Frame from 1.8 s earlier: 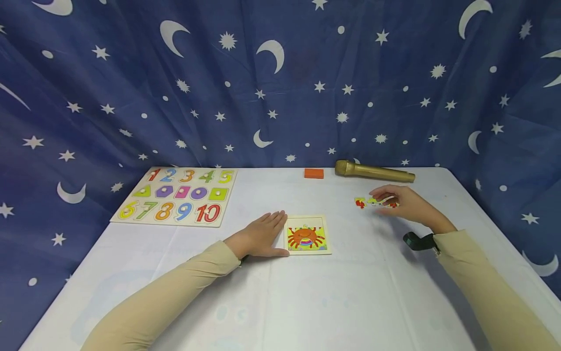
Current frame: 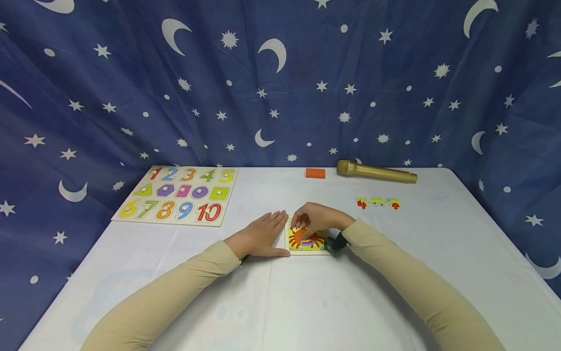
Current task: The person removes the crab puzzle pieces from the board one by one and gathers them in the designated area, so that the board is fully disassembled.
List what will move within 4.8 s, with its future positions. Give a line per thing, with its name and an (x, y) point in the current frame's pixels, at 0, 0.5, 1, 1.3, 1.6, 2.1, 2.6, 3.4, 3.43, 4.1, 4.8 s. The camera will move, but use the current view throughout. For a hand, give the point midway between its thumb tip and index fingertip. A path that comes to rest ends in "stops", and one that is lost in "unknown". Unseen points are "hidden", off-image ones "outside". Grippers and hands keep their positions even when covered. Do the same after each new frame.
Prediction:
yellow and orange crab puzzle piece with left legs: (295, 234) (296, 234) (296, 234) (296, 233) (296, 233) (296, 233) (296, 233) (296, 232) (296, 232) (327, 228) (372, 219)
right hand: (296, 234) (295, 234) (294, 235) (294, 235) (294, 234) (293, 234) (294, 234) (294, 233) (294, 232) (325, 231) (372, 222)

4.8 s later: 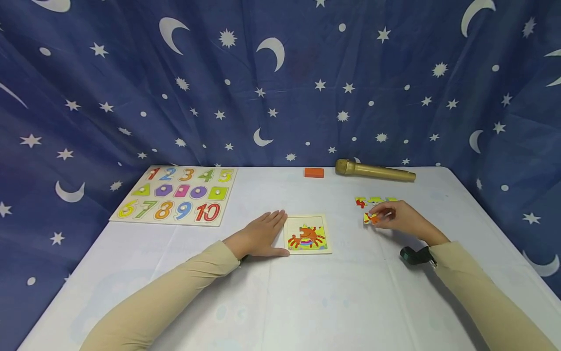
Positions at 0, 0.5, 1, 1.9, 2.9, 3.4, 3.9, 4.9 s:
right hand: (371, 221) (366, 214) (367, 215) (357, 211) (306, 231) (304, 234) stops

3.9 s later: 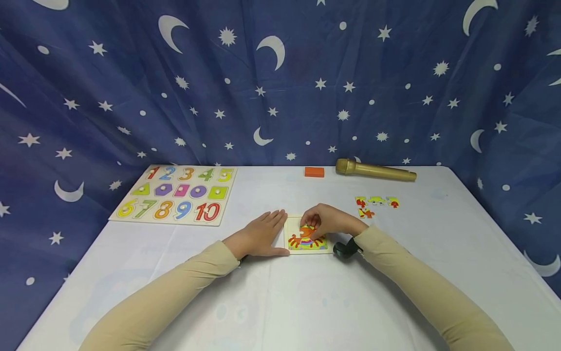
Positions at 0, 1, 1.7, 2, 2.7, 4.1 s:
orange crab face puzzle piece: (307, 231) (308, 231) (306, 229) (306, 229) (308, 226) (383, 215)
right hand: (304, 234) (304, 235) (304, 232) (304, 231) (308, 227) (385, 215)

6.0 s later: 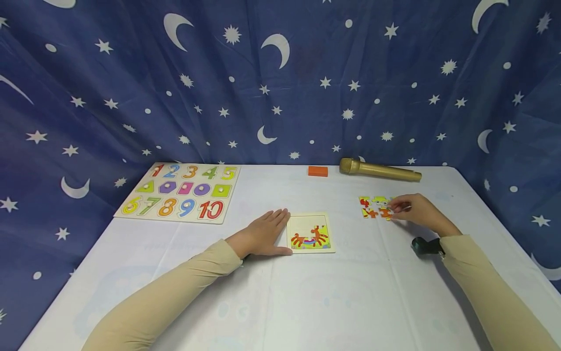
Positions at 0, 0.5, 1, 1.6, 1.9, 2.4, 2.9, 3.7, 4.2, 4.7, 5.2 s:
yellow and orange crab puzzle piece with right legs: (320, 231) (320, 231) (320, 231) (320, 231) (320, 231) (321, 231) (321, 230) (320, 229) (322, 227) (339, 221) (383, 213)
right hand: (388, 212) (358, 216) (324, 227) (319, 235) (320, 235) (320, 233) (320, 233) (321, 231) (323, 229) (341, 224) (385, 215)

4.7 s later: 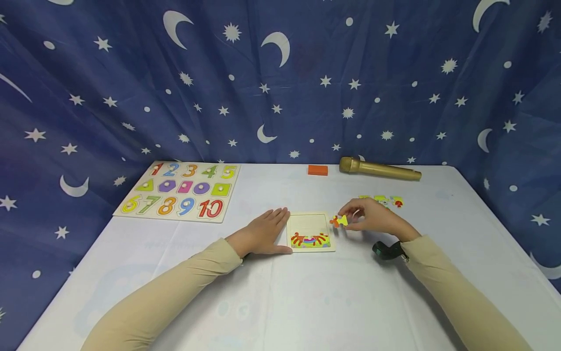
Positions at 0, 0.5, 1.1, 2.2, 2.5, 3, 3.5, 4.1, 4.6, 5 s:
yellow and orange crab puzzle piece with right legs: (339, 220) (383, 213) (403, 210) stops
right hand: (341, 223) (385, 214) (405, 212) (403, 212) (403, 213) (402, 210) (367, 206) (311, 229) (299, 241) (300, 241)

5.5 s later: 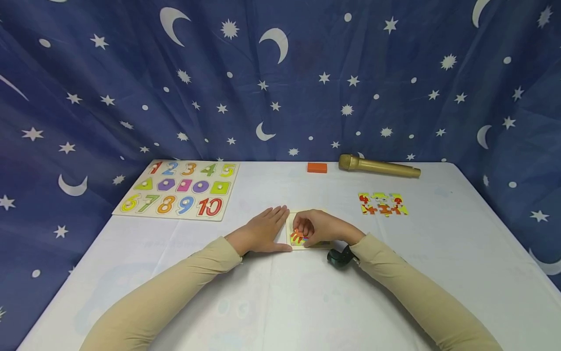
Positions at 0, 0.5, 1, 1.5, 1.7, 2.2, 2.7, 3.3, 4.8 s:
crab puzzle corner piece with red striped legs: (296, 237) (297, 236) (300, 233) (340, 223) (359, 221) (373, 222) stops
right hand: (299, 239) (298, 239) (300, 234) (340, 225) (358, 222) (374, 222) (372, 223) (373, 222) (309, 241)

